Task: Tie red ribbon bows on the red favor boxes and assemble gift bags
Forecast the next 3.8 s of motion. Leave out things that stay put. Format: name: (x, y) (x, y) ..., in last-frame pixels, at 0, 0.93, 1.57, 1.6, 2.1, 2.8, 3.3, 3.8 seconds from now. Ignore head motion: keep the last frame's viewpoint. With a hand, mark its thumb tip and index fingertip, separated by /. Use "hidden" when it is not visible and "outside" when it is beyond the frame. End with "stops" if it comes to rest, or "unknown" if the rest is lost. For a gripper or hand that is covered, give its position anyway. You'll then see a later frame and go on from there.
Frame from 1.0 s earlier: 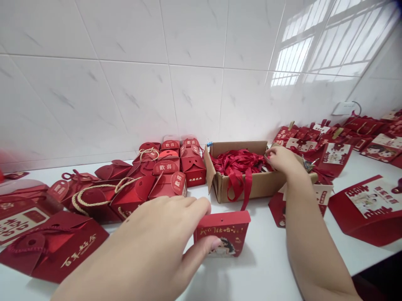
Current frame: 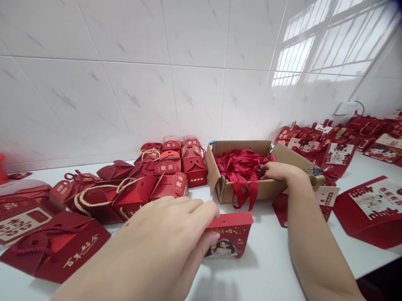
bunch of red satin ribbons: (242, 166) hidden (241, 166) (242, 165) (250, 158) (238, 169) (239, 167) (236, 172)
left hand: (207, 230)/(202, 245) (217, 241)/(213, 237) (218, 247)/(218, 227) (217, 247)/(218, 227) (217, 221)/(216, 222) (214, 173)/(211, 180) (193, 162)/(196, 159) (212, 158)/(211, 156)

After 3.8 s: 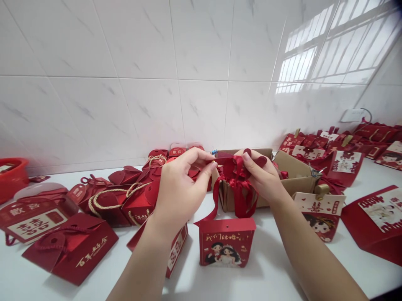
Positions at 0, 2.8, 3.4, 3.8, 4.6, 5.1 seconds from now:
red favor box with cartoon bride and groom: (226, 243) hidden (266, 236) (231, 226) stops
bunch of red satin ribbons: (239, 178) (242, 166) stops
right hand: (244, 154)/(235, 164) (266, 167)/(253, 168) (276, 177)/(275, 181) (258, 201)/(253, 205) (257, 209)/(253, 210) (240, 213)/(237, 214)

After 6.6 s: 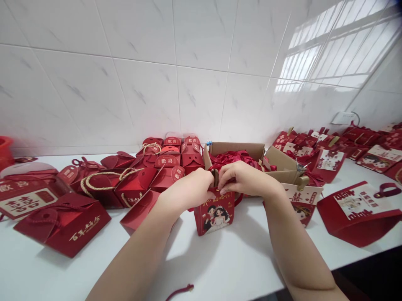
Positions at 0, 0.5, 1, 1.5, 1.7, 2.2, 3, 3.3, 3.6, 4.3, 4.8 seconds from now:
left hand: (210, 194)/(207, 196) (210, 194)/(206, 197) (212, 196)/(206, 198) (212, 193)/(207, 197) (211, 193)/(206, 197) (210, 192)/(208, 196) (214, 195)/(214, 202) (212, 196)/(215, 204) (208, 193)/(214, 201) (215, 195)/(213, 199) (218, 201)/(217, 205)
right hand: (223, 191)/(219, 194) (226, 190)/(220, 195) (227, 189)/(223, 196) (228, 188)/(224, 194) (227, 188)/(225, 195) (227, 187)/(223, 193) (231, 194)/(231, 196) (226, 197)/(231, 197) (219, 198)/(227, 194) (223, 191)/(224, 195) (225, 200)/(229, 199)

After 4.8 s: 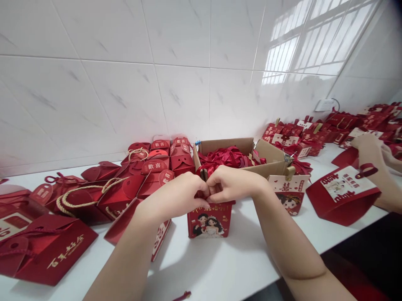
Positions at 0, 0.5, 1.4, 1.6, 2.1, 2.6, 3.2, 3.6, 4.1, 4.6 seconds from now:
red favor box with cartoon bride and groom: (209, 217) (211, 215) (207, 224) (194, 215) (196, 208) (204, 206) (206, 199) (206, 199) (223, 223) (229, 229)
dark red strap handle: hidden hidden hidden hidden (213, 177) (212, 175) (217, 183) (223, 182) (235, 207) (246, 212)
left hand: (206, 204)/(206, 208) (212, 201)/(210, 201) (202, 205)/(198, 212) (196, 196)/(190, 201) (192, 189)/(191, 193) (193, 193)/(191, 203) (188, 185)/(195, 196) (187, 187)/(195, 196) (198, 201)/(205, 219) (211, 208)/(217, 224)
right hand: (213, 201)/(218, 200) (213, 199)/(219, 197) (218, 217)/(215, 205) (220, 206)/(214, 196) (219, 170)/(214, 171) (219, 164)/(208, 166) (218, 185)/(215, 185) (216, 188)/(221, 183) (218, 205)/(214, 210) (220, 209)/(223, 211)

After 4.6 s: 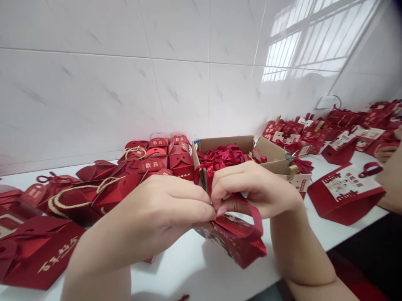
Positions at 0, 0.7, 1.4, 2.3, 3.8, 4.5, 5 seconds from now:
red favor box with cartoon bride and groom: (231, 237) (216, 201) (208, 203) (208, 203) (207, 204) (209, 200) (223, 197)
dark red strap handle: (250, 217) (246, 187) (233, 192) (225, 183) (222, 183) (230, 185) (230, 211)
left hand: (211, 213)/(218, 230) (192, 192)/(198, 205) (190, 185)/(198, 200) (187, 186)/(195, 199) (196, 182)/(203, 188) (202, 184)/(209, 184) (196, 188)/(208, 199)
right hand: (221, 213)/(225, 216) (224, 181)/(232, 178) (217, 190)/(206, 177) (217, 184)/(208, 179) (216, 180)/(203, 178) (223, 183)/(211, 182) (233, 210)/(207, 187)

